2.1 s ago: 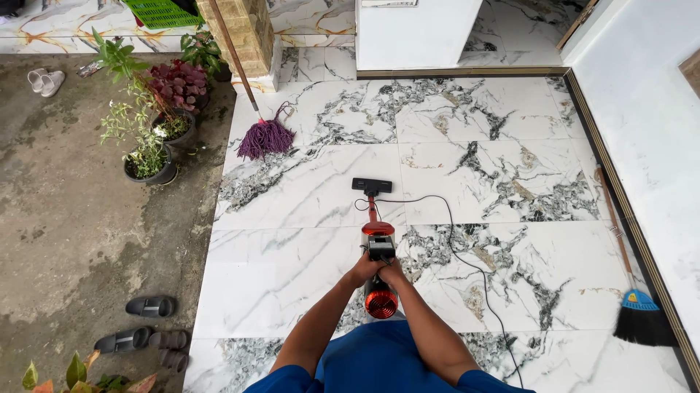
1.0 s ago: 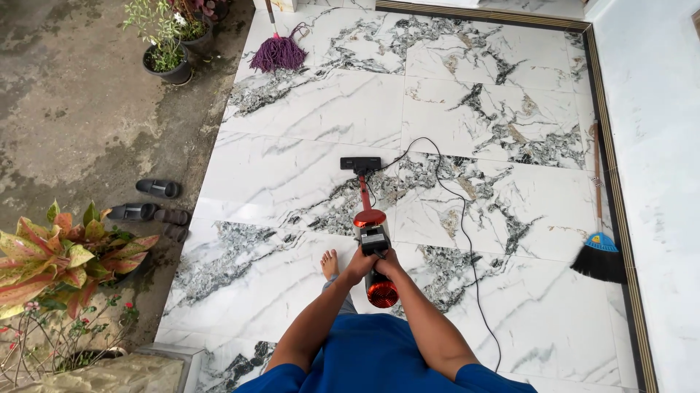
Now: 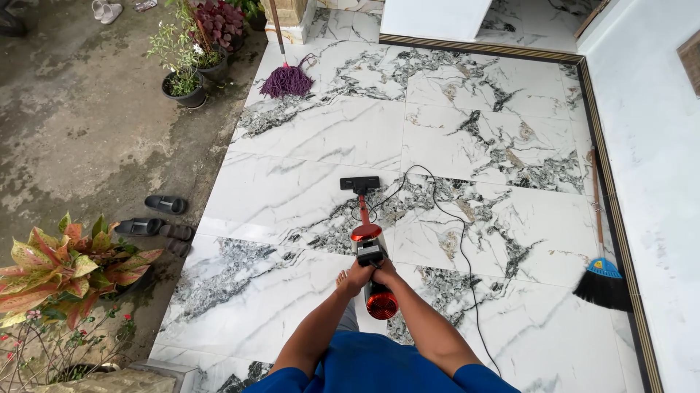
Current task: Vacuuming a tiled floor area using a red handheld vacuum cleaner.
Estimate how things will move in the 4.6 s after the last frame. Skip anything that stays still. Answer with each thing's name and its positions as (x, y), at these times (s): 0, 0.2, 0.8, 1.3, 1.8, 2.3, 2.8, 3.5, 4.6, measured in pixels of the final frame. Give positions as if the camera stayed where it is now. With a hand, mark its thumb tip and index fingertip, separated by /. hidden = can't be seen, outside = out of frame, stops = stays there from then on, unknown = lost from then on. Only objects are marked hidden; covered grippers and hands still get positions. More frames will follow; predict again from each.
red corded stick vacuum cleaner: (367, 238) (371, 221) (373, 165) (373, 128) (371, 81) (366, 52) (371, 35) outside outside
left hand: (382, 260)/(380, 253) (386, 241)/(386, 237) (386, 176)/(387, 174) (385, 134)/(386, 132) (382, 82)/(382, 83) (373, 53)/(375, 55) (379, 34)/(379, 36) outside outside
right hand: (363, 266)/(367, 259) (369, 250)/(371, 242) (371, 192)/(374, 191) (372, 155)/(374, 154) (371, 110)/(371, 110) (361, 75)/(364, 78) (367, 62)/(369, 63) (375, 5)/(375, 9) outside

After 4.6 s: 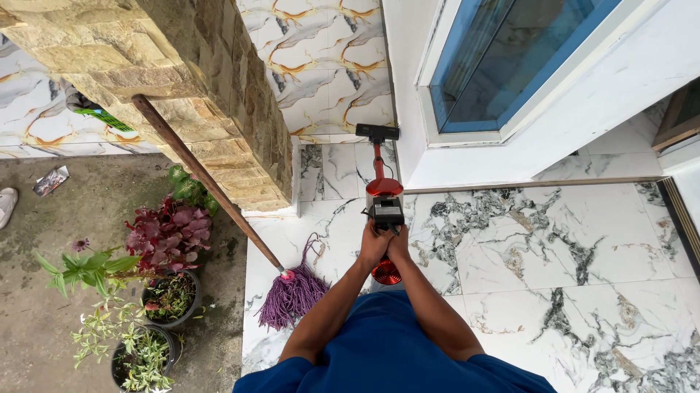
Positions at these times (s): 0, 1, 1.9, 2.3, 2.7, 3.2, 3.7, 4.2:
red corded stick vacuum cleaner: (385, 196) (392, 228) (366, 129) (365, 99) (362, 82) (361, 62) (369, 56) (366, 19)
left hand: (398, 227)/(389, 218) (406, 266)/(396, 252) (384, 149)/(374, 146) (383, 114)/(373, 115) (382, 96)/(375, 92) (376, 70)/(371, 70) (383, 59)/(380, 59) (379, 15)/(376, 19)
right hand: (384, 222)/(379, 223) (388, 257)/(385, 255) (365, 161)/(365, 160) (371, 125)/(368, 127) (365, 114)/(365, 113) (366, 95)/(364, 91) (376, 91)/(375, 91) (370, 52)/(371, 51)

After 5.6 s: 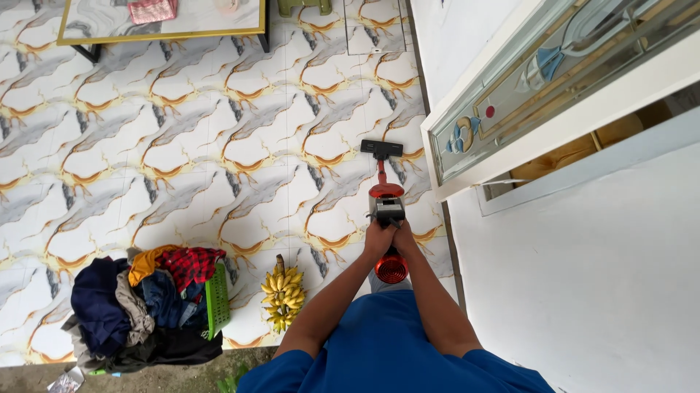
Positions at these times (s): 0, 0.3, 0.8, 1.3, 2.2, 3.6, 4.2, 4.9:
red corded stick vacuum cleaner: (386, 199) (394, 156) (399, 101) (392, 50) outside outside outside (390, 8)
left hand: (400, 220)/(392, 216) (406, 175)/(398, 173) (409, 111)/(403, 112) (399, 52)/(393, 58) outside outside outside/(395, 4) (374, 4)/(377, 9)
right hand: (387, 218)/(386, 214) (392, 181)/(391, 177) (395, 126)/(394, 121) (388, 73)/(387, 73) outside (408, 7)/(414, 9) (387, 20)/(392, 21) (370, 29)/(376, 30)

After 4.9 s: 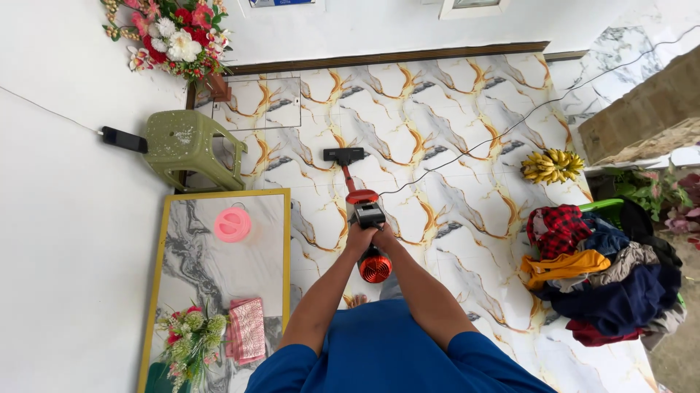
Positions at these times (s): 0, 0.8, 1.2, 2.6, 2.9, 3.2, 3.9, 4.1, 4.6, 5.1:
red corded stick vacuum cleaner: (364, 203) (357, 222) (349, 232) (342, 199) (341, 194) (344, 195) (354, 180) (358, 164) (365, 125) (365, 88)
left hand: (381, 224)/(377, 220) (372, 245)/(371, 240) (367, 254)/(364, 250) (353, 219)/(350, 216) (353, 214)/(351, 212) (356, 213)/(354, 210) (366, 197)/(363, 195) (369, 181)/(366, 180) (375, 136)/(374, 136) (373, 96)/(372, 97)
right hand: (363, 227)/(363, 221) (358, 244)/(358, 237) (353, 255)/(354, 247) (341, 224)/(342, 218) (343, 220)/(344, 213) (343, 223)/(343, 212) (352, 204)/(356, 197) (353, 190)/(358, 181) (363, 151)/(368, 147) (363, 114)/(367, 108)

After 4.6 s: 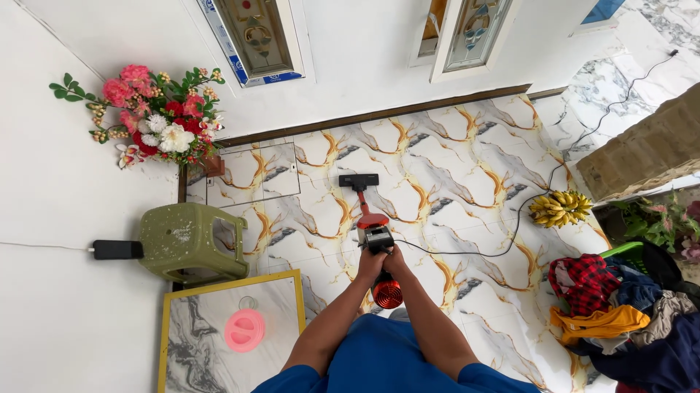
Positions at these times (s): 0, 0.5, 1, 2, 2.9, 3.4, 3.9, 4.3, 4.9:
red corded stick vacuum cleaner: (374, 227) (367, 185) (367, 174) (360, 222) (389, 284) (412, 305) (396, 320) (397, 322) (371, 314)
left hand: (391, 247)/(388, 244) (380, 199)/(378, 197) (381, 184)/(379, 183) (374, 239)/(374, 237) (405, 311)/(402, 306) (431, 336)/(428, 330) (422, 349)/(417, 343) (422, 352)/(419, 346) (391, 342)/(388, 338)
right hand: (374, 250)/(378, 243) (367, 208)/(369, 200) (366, 198)/(370, 192) (362, 246)/(367, 238) (387, 307)/(390, 296) (406, 326)/(408, 316) (396, 343)/(396, 329) (397, 346)/(397, 334) (370, 337)/(371, 326)

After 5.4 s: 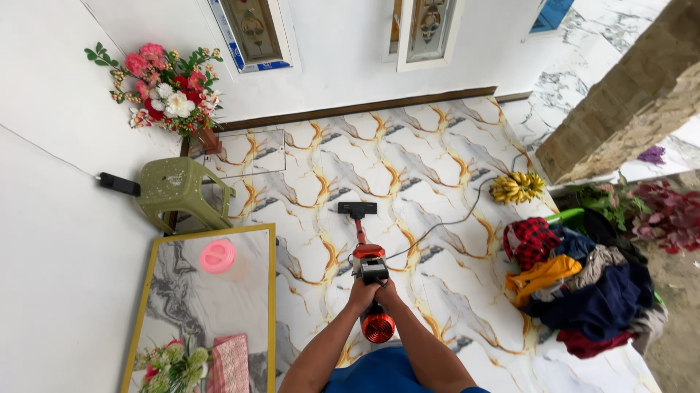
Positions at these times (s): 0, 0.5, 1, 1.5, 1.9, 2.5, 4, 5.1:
red corded stick vacuum cleaner: (370, 258) (375, 230) (389, 200) (405, 172) (408, 170) (415, 165) (450, 209) (445, 202)
left hand: (384, 280)/(383, 277) (387, 249)/(385, 249) (402, 215)/(401, 214) (418, 185)/(416, 186) (424, 178)/(422, 179) (430, 177)/(429, 174) (476, 223)/(472, 222) (465, 221)/(461, 220)
right hand: (366, 282)/(368, 274) (371, 254)/(374, 249) (383, 223)/(386, 219) (397, 197)/(400, 191) (402, 193)/(404, 188) (412, 189)/(416, 180) (449, 233)/(448, 229) (443, 223)/(441, 219)

